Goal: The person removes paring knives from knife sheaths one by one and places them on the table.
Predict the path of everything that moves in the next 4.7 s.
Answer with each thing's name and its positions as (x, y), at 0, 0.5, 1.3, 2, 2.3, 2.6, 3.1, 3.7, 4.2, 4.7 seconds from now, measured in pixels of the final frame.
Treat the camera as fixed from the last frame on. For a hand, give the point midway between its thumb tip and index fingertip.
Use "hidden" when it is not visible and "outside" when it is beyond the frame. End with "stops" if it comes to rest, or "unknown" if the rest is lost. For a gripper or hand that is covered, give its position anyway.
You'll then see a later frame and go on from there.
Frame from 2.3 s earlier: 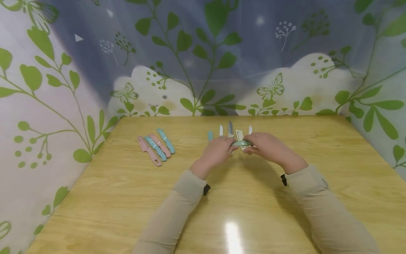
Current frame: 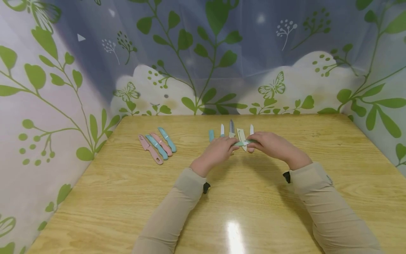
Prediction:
green knife sheath: (250, 143) (251, 142) (253, 141) (255, 141) (256, 140) (256, 140) (257, 140) (259, 139) stops

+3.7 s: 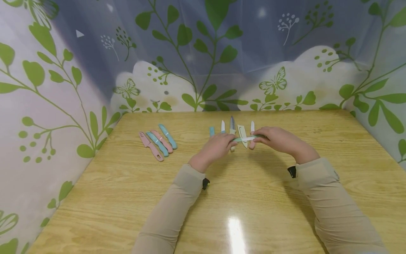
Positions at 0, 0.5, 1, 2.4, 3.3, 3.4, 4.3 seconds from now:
green-handled paring knife: (239, 140) (239, 140) (239, 139) (238, 138) (233, 134) (233, 133) (249, 124)
green knife sheath: (259, 136) (260, 136) (262, 135) (267, 132) (273, 129) (273, 129) (285, 120)
left hand: (236, 141) (236, 141) (235, 141) (233, 140) (228, 137) (228, 137) (246, 132)
right hand: (251, 138) (252, 138) (252, 138) (258, 134) (264, 131) (264, 130) (276, 120)

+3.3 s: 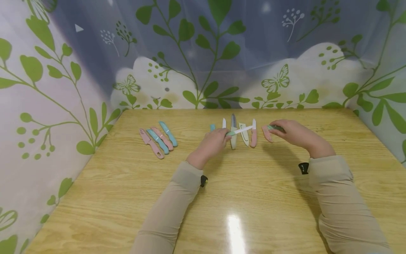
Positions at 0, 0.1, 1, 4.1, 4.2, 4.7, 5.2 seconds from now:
green-handled paring knife: (234, 133) (234, 132) (251, 122) (278, 139) (277, 136) stops
green knife sheath: (275, 128) (275, 128) (288, 118) (288, 138) stops
left hand: (230, 135) (229, 135) (248, 130) (269, 124) (261, 119) (231, 111) (196, 113)
right hand: (266, 129) (266, 129) (279, 118) (281, 132) stops

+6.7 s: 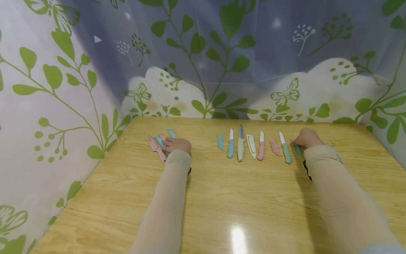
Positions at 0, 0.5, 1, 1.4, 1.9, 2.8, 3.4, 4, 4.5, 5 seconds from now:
blue-handled paring knife: (176, 138) (178, 135) (181, 133) (184, 130) (193, 126) (233, 141) (242, 151) (244, 152) stops
blue knife sheath: (173, 134) (179, 132) (184, 130) (187, 126) (201, 119) (246, 137) (250, 151) (252, 153) stops
left hand: (180, 140) (182, 141) (185, 138) (183, 140) (192, 131) (228, 143) (240, 151) (242, 153) stops
right hand: (289, 145) (289, 145) (289, 145) (288, 145) (290, 129) (259, 139) (247, 151) (247, 154) stops

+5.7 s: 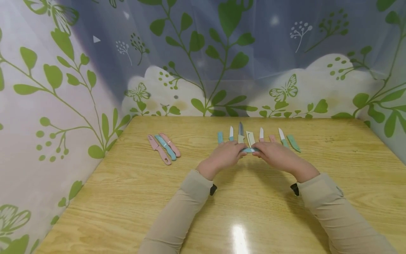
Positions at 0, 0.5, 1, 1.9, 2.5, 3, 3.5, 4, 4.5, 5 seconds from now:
blue knife sheath: (256, 150) (257, 150) (257, 150) (258, 150) (258, 150) (259, 149) (260, 149) (261, 148) stops

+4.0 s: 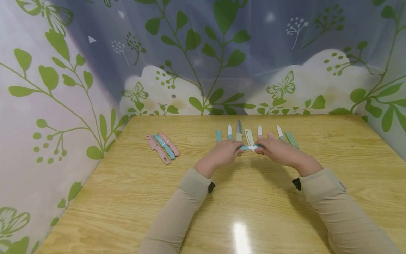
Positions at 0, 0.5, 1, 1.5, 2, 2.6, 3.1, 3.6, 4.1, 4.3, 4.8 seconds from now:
blue-handled paring knife: (246, 147) (246, 147) (246, 147) (246, 147) (245, 147) (244, 145) (244, 144) (240, 142) (239, 137) (242, 133) (232, 130)
blue knife sheath: (259, 146) (260, 146) (261, 145) (263, 145) (264, 144) (267, 143) (268, 142) (275, 137) (286, 131) (292, 128) (291, 129)
left hand: (242, 149) (242, 148) (242, 148) (242, 147) (241, 147) (240, 146) (240, 146) (236, 143) (235, 140) (238, 139) (229, 136)
right hand: (252, 149) (254, 149) (254, 150) (256, 149) (257, 147) (260, 146) (261, 145) (266, 140) (275, 132) (281, 129) (280, 129)

